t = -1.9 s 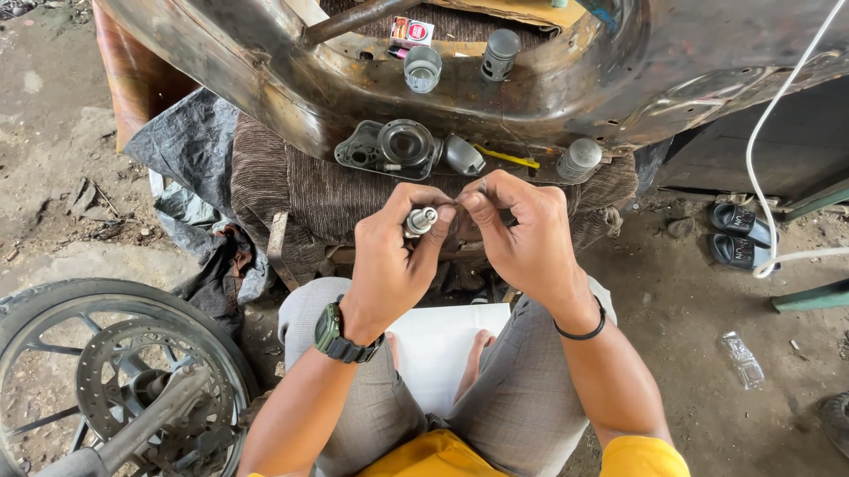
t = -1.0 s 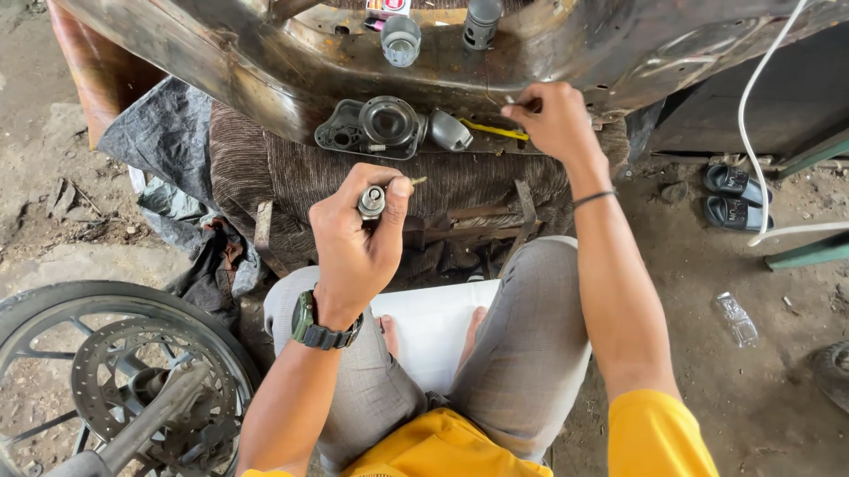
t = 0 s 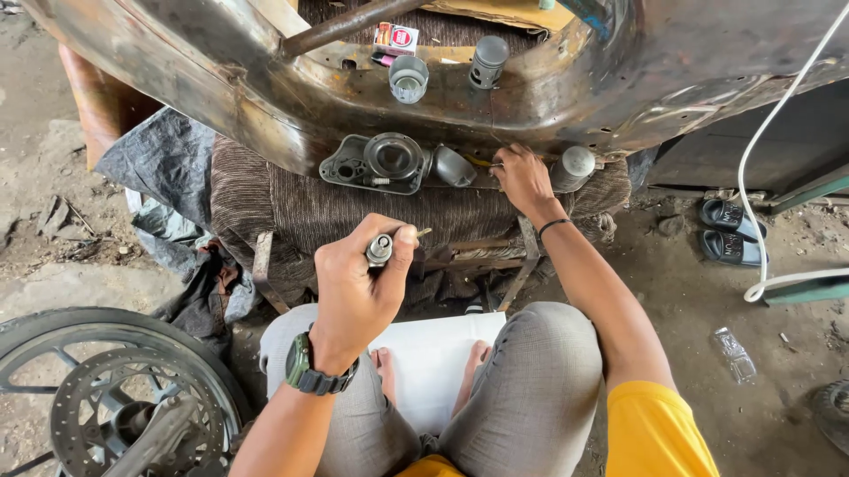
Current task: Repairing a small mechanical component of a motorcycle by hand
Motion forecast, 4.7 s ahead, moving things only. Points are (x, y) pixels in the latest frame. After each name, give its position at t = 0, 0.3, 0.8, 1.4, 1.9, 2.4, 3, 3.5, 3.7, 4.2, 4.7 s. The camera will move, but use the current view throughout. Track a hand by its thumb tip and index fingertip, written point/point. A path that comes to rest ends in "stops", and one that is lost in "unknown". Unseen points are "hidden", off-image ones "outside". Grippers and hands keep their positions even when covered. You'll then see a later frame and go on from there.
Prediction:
spark plug: (381, 248) (383, 251) (392, 257) (393, 272) (379, 299) (455, 279) (464, 304) (427, 296) (432, 297) (431, 295) (437, 285)
small folded piece of sandpaper: (423, 232) (427, 238) (442, 243) (434, 263) (427, 281) hidden hidden (475, 276) (475, 275) (474, 273) (483, 276)
left hand: (405, 228)/(413, 248) (409, 229)/(417, 251) (423, 233)/(433, 260) (425, 248)/(435, 274) (411, 271)/(420, 289) (488, 260)/(496, 274) (494, 280)/(497, 279) (464, 274)/(470, 277) (467, 277)/(476, 283) (466, 272)/(476, 276) (471, 267)/(473, 265)
right hand: (495, 172)/(497, 163) (494, 167)/(499, 158) (442, 213)/(431, 190) (444, 288)/(444, 256) (430, 282)/(430, 280) (510, 258)/(512, 269) (513, 254)/(521, 289) (483, 291)/(479, 250) (478, 277)/(477, 270) (481, 267)/(485, 267) (487, 276)/(493, 273)

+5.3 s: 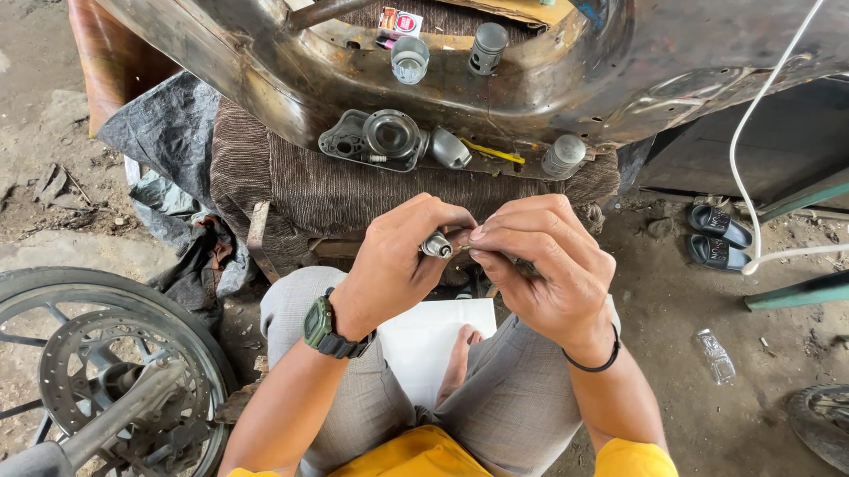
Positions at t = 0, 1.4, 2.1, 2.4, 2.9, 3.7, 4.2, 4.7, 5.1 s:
spark plug: (436, 246) (442, 248) (444, 245) (447, 244) (450, 238) (442, 223) (444, 221) (443, 226) (440, 236)
small folded piece of sandpaper: (464, 246) (457, 246) (460, 236) (462, 232) (464, 225) (459, 216) (462, 218) (465, 224) (454, 229)
left hand: (472, 228)/(481, 225) (460, 227)/(470, 224) (471, 236)/(474, 227) (472, 240)/(473, 235) (479, 241)/(468, 239) (456, 220)/(440, 216) (449, 233)/(453, 201) (449, 233)/(438, 214) (444, 247)/(442, 223)
right hand: (472, 242)/(476, 238) (462, 246)/(462, 245) (466, 240)/(457, 243) (469, 235)/(465, 243) (468, 224)/(467, 228) (459, 221)/(460, 221) (464, 221)/(466, 224) (465, 229)/(465, 231) (463, 228)/(453, 233)

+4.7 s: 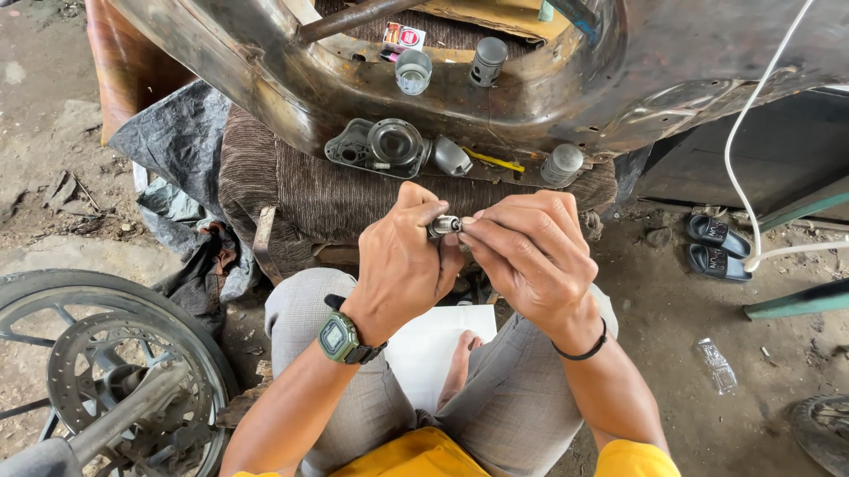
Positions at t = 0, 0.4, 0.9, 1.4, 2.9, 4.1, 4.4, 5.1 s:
spark plug: (446, 225) (442, 235) (444, 254) (449, 253) (443, 236) (452, 261) (447, 256) (448, 248)
small folded piece of sandpaper: (467, 221) (456, 226) (456, 238) (460, 239) hidden hidden hidden hidden
left hand: (451, 232)/(440, 213) (447, 245)/(444, 223) (440, 268)/(453, 276) (444, 266)/(461, 267) (450, 249)/(450, 248) (450, 271)/(461, 269) (444, 262)/(456, 262) (453, 256)/(444, 246)
right hand: (467, 226)/(467, 228) (465, 226)/(455, 230) (457, 237)/(454, 241) (459, 242)/(462, 235) (461, 233)/(447, 239) (480, 260)/(461, 266) (461, 255)/(454, 261) (459, 252)/(462, 235)

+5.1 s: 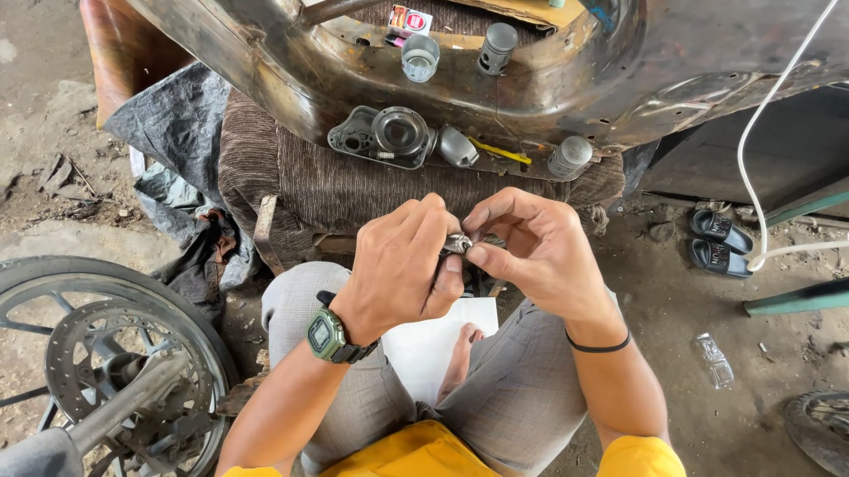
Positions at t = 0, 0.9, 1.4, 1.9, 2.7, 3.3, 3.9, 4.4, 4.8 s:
spark plug: (456, 244) (451, 257) (452, 256) (444, 249) (453, 264) (454, 245) (415, 195) (373, 190) (363, 193)
small folded piece of sandpaper: hidden hidden hidden (474, 240) (465, 247) (534, 187) (515, 122) hidden hidden
left hand: (461, 253)/(452, 242) (454, 262)/(440, 255) (449, 263)/(452, 267) (443, 258)/(457, 272) (461, 266)/(472, 277) (460, 255)/(469, 251) (417, 201)/(435, 203) (372, 190)/(394, 199) (361, 195)/(384, 200)
right hand: (467, 249)/(469, 230) (462, 253)/(467, 251) (466, 247)/(472, 249) (481, 232)/(484, 233) (467, 254)/(473, 247) (547, 177)/(546, 180) (520, 122)/(517, 119) (498, 138)/(498, 137) (494, 160)/(495, 149)

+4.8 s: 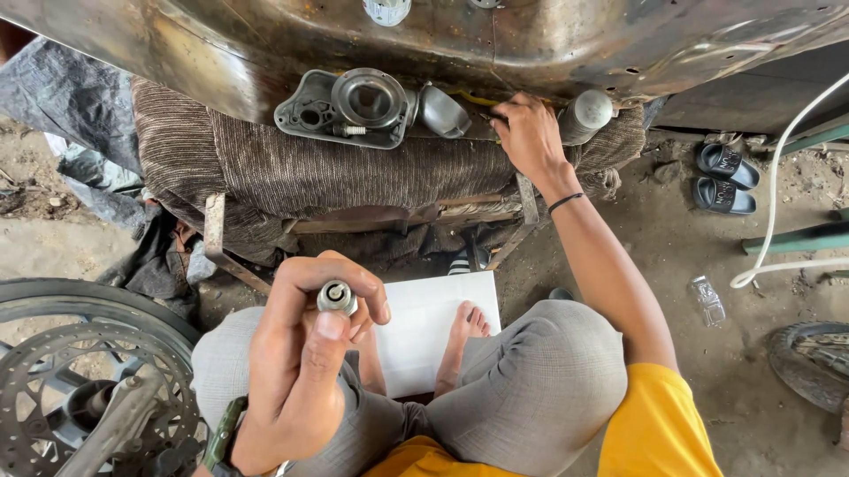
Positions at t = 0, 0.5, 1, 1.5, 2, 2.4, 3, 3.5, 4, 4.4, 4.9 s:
spark plug: (336, 297) (350, 307) (368, 351) (397, 392) (417, 370) (420, 367) (432, 377) (432, 364) (436, 350) (429, 359) (432, 369)
thin metal blade: hidden hidden (502, 132) (460, 431) (456, 395) (455, 389) (465, 394) (470, 373) (484, 343) (472, 383) (464, 385)
left hand: (332, 315)/(367, 291) (344, 336)/(381, 302) (362, 391)/(408, 333) (386, 436)/(432, 367) (408, 413)/(443, 352) (413, 408)/(443, 352) (430, 415)/(453, 353) (436, 397)/(451, 344) (428, 387)/(446, 332) (423, 401)/(450, 345) (427, 412)/(451, 353)
right hand: (493, 124)/(494, 110) (501, 99)/(498, 91) (531, 142)/(515, 128) outside/(493, 422) (494, 438)/(483, 396) (493, 434)/(474, 389) (512, 423)/(487, 381) (475, 387)/(476, 360) (504, 364)/(499, 351) (496, 407)/(491, 379) (488, 408)/(483, 385)

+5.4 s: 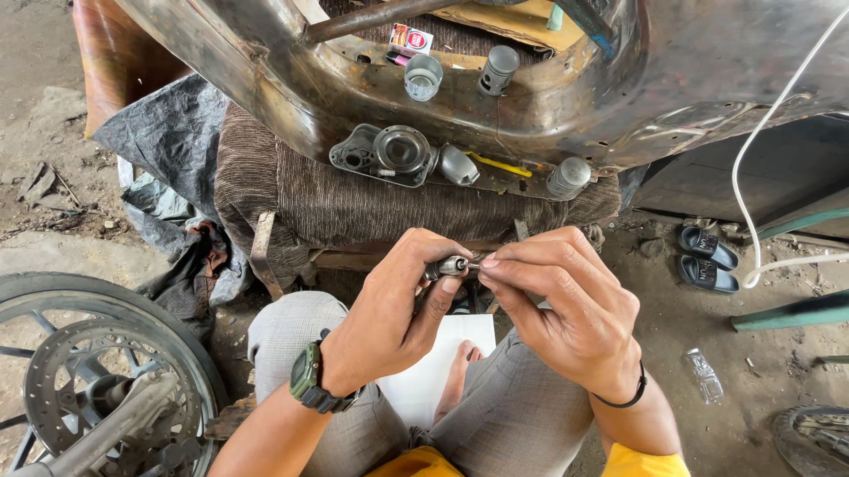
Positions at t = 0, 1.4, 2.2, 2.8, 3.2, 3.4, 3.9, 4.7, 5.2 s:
spark plug: (452, 266) (432, 267) (413, 278) (425, 282) (427, 280) (427, 272) (452, 256) (452, 264) (461, 263)
thin metal blade: (475, 266) (468, 259) (468, 258) (446, 280) (445, 281) (445, 276) (471, 254) (464, 261) hidden
left hand: (451, 283)/(462, 260) (449, 278)/(451, 253) (444, 254)/(442, 251) (455, 260)/(441, 256) (449, 254)/(440, 250) (449, 248)/(435, 242) (457, 269)/(454, 249) (418, 254)/(445, 248) (430, 251)/(456, 247)
right hand: (487, 278)/(490, 267) (485, 260)/(484, 257) (492, 259)/(491, 258) (465, 289)/(466, 278) (466, 289)/(465, 280) (462, 291)/(460, 279) (483, 259)/(478, 253) (478, 272)/(474, 258) (486, 270)/(484, 262)

